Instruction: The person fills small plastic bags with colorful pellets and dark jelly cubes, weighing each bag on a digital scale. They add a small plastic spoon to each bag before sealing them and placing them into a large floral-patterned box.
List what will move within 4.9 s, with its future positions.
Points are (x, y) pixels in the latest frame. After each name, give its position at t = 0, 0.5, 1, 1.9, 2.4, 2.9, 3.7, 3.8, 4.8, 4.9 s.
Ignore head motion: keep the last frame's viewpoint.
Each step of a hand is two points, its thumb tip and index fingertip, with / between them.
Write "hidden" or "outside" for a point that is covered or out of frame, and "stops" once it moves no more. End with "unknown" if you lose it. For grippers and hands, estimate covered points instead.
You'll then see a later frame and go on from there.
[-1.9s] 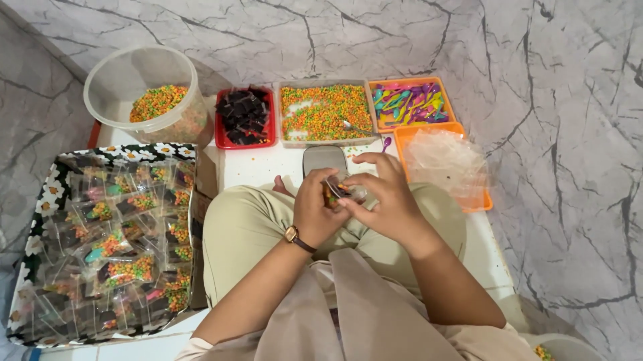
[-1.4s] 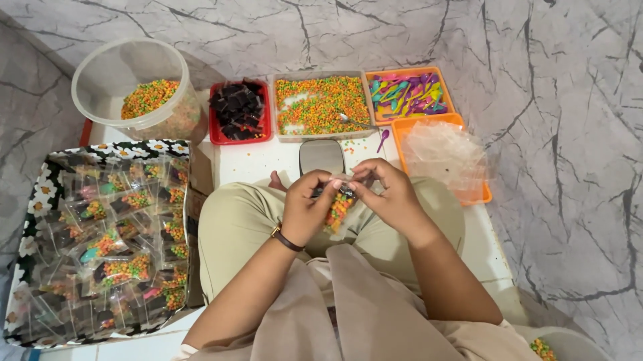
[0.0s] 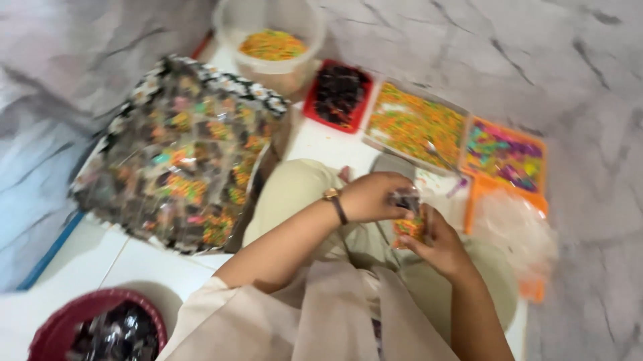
clear bag filled with pellets and dark jelly: (409, 217) (231, 123) (169, 199) (192, 201) stops
small clear plastic bag: hidden hidden hidden hidden hidden hidden hidden (503, 260) (468, 235) (441, 233)
left hand: (410, 215)/(412, 190) (236, 126)/(230, 115) (168, 193)/(157, 189) (259, 165)/(260, 159) (316, 160)/(317, 157) (295, 154)/(296, 150) (297, 151)/(299, 152) (297, 152)/(299, 151) (373, 197)/(371, 174) (403, 206)/(412, 187)
right hand: (391, 242)/(408, 206) (473, 208)/(476, 199) unknown

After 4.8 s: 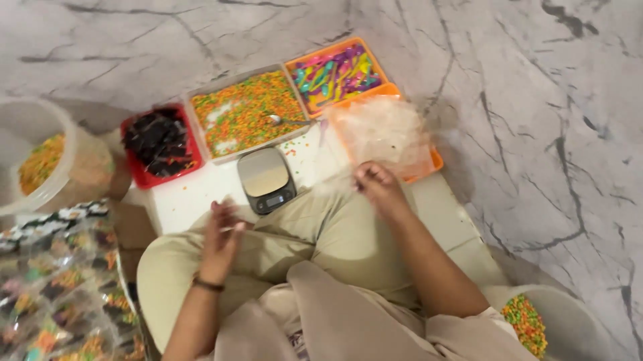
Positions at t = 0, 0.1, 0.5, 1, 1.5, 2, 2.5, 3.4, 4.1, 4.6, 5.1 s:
small clear plastic bag: (337, 183) (308, 206) (255, 234) (236, 236) (264, 249) (269, 255) (288, 217) (262, 158) (258, 161) (247, 156) (245, 152)
small purple plastic spoon: hidden hidden hidden hidden hidden hidden hidden hidden hidden (324, 73) (246, 132)
left hand: (237, 224)/(223, 204) (243, 225)/(251, 193) (241, 249)/(243, 192) (214, 286)/(154, 211) (286, 275)/(260, 218) (286, 280)/(253, 224) (308, 238)/(293, 190) (270, 167)/(253, 142) (271, 165)/(255, 143) (263, 158)/(238, 141) (259, 157)/(233, 137)
right hand: (360, 174)/(361, 174) (332, 193)/(330, 195) (296, 222)/(290, 212) (293, 225)/(291, 220) (287, 243)/(280, 218) (281, 263)/(274, 245) (294, 225)/(295, 213) (355, 95)/(364, 79) (334, 100)/(331, 95) (330, 74)/(329, 67) (261, 127)/(247, 119)

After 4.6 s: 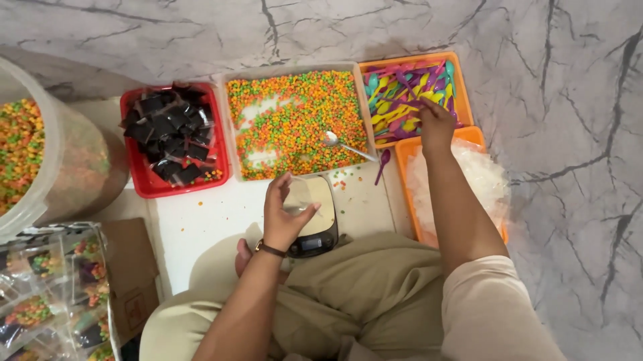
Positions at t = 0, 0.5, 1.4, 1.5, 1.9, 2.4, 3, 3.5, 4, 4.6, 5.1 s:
small clear plastic bag: (297, 198) (296, 193) (290, 192) (290, 192) (290, 193) (283, 193) (278, 191) (283, 190) (258, 177) (253, 171) (302, 140)
small purple plastic spoon: (412, 103) (314, 184) (295, 196) (295, 196) (295, 197) (288, 197) (277, 191) (271, 182) (264, 172) (259, 163) (303, 139)
metal spoon: (348, 147) (348, 147) (345, 133) (340, 133) (321, 113) (302, 158) (324, 147) (301, 179) (367, 147) (330, 162) (340, 133)
left hand: (318, 205)/(289, 174) (312, 202)/(285, 171) (312, 202)/(278, 169) (312, 201)/(277, 169) (312, 203)/(278, 170) (306, 199)/(269, 172) (299, 195)/(266, 174) (303, 197)/(272, 172) (280, 184)/(241, 165) (279, 175)/(238, 159) (322, 148)/(288, 122)
right hand: (422, 109)/(421, 97) (335, 179)/(322, 169) (371, 129)/(370, 133) (362, 121)/(358, 124) (352, 113)/(340, 111) (322, 144)/(311, 148) (359, 126)/(345, 134) (320, 165)/(310, 169) (399, 153)/(384, 152) (362, 158)/(350, 158) (381, 144)/(365, 140)

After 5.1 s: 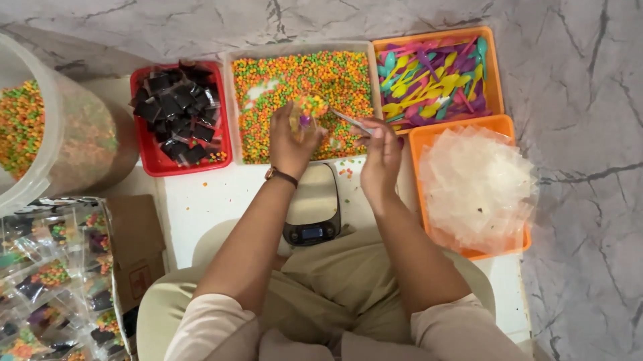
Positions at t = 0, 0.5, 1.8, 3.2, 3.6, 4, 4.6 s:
small clear plastic bag: (303, 122) (270, 122) (295, 135) (307, 133) (293, 119) (287, 125) (298, 134)
small purple plastic spoon: (304, 120) (274, 117) hidden (311, 127) hidden hidden hidden
metal spoon: (340, 115) (376, 106) (331, 123) (353, 118) (374, 103) (379, 128) (345, 142)
left hand: (325, 132)/(290, 102) (292, 124)/(259, 103) (318, 137)/(285, 115) (327, 140)/(295, 113) (313, 126)/(281, 98) (304, 130)/(275, 106) (315, 140)/(287, 115)
right hand: (381, 129)/(365, 125) (397, 125)/(389, 116) (371, 130)/(353, 129) (399, 121)/(379, 121) (389, 122)/(380, 119) (390, 123)/(386, 128) (377, 132)/(363, 139)

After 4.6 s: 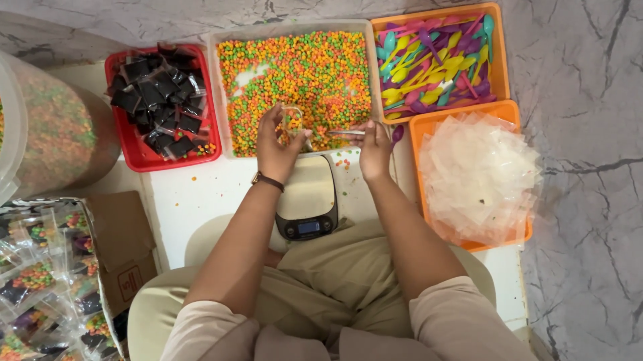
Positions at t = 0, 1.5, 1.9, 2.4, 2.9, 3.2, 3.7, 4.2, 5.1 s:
small clear plastic bag: (291, 125) (279, 115) (301, 134) (309, 152) (290, 155) (290, 154) (289, 158) (308, 193) (310, 179)
small purple plastic spoon: hidden hidden hidden hidden hidden hidden (285, 150) (329, 176) (321, 173)
metal spoon: (342, 132) (356, 115) (344, 122) stops
left hand: (310, 132)/(279, 104) (298, 119)/(266, 92) (321, 147)/(295, 116) (323, 158)/(301, 132) (315, 147)/(285, 138) (310, 137)/(282, 134) (314, 164)/(277, 146) (301, 247)/(211, 185) (167, 201)/(206, 179)
right hand: (375, 121)/(361, 129) (388, 121)/(378, 117) (337, 139)/(344, 118) (313, 169)/(314, 161) (361, 132)/(370, 112) (355, 135)/(360, 118) (323, 175)/(318, 147) (336, 188)/(346, 157) (352, 161)/(350, 159)

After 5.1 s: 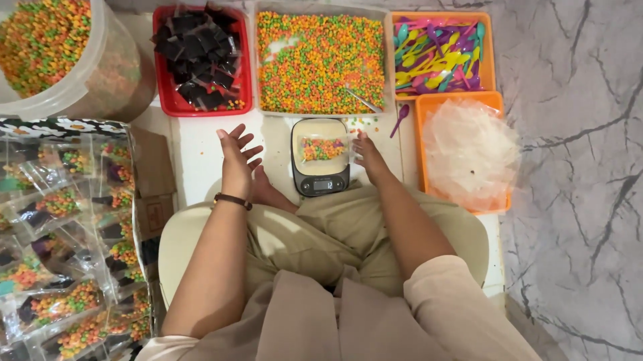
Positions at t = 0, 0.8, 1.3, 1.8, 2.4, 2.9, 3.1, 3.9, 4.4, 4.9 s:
small clear plastic bag: (323, 149) (330, 146) (280, 143) (271, 144) (277, 140) (289, 169) (308, 201) (335, 282) (355, 333) (354, 343)
small purple plastic spoon: (334, 144) (337, 140) (283, 140) (280, 143) (283, 153) (285, 163) (302, 195) (330, 255) (355, 307) hidden
dark jelly packet: hidden hidden hidden (215, 82) (214, 68) (298, 169) (315, 206) (341, 298) (366, 326) (365, 348)
left hand: (216, 132)/(242, 126) (278, 150)/(265, 131) (302, 149)/(272, 116) (282, 145)/(275, 123) (294, 139)/(278, 119) (315, 181)/(281, 149) (329, 224)/(298, 187) (361, 306)/(336, 269) (344, 309)/(346, 282) (361, 339)/(354, 325)
right hand: (364, 132)/(359, 135) (338, 152)/(349, 133) (296, 109)/(287, 114) (229, 98)/(217, 80) (226, 64)/(220, 47) (310, 154)/(299, 150) (322, 192)/(313, 192) (346, 321)/(339, 294) (392, 351)/(384, 345) (383, 344)/(385, 340)

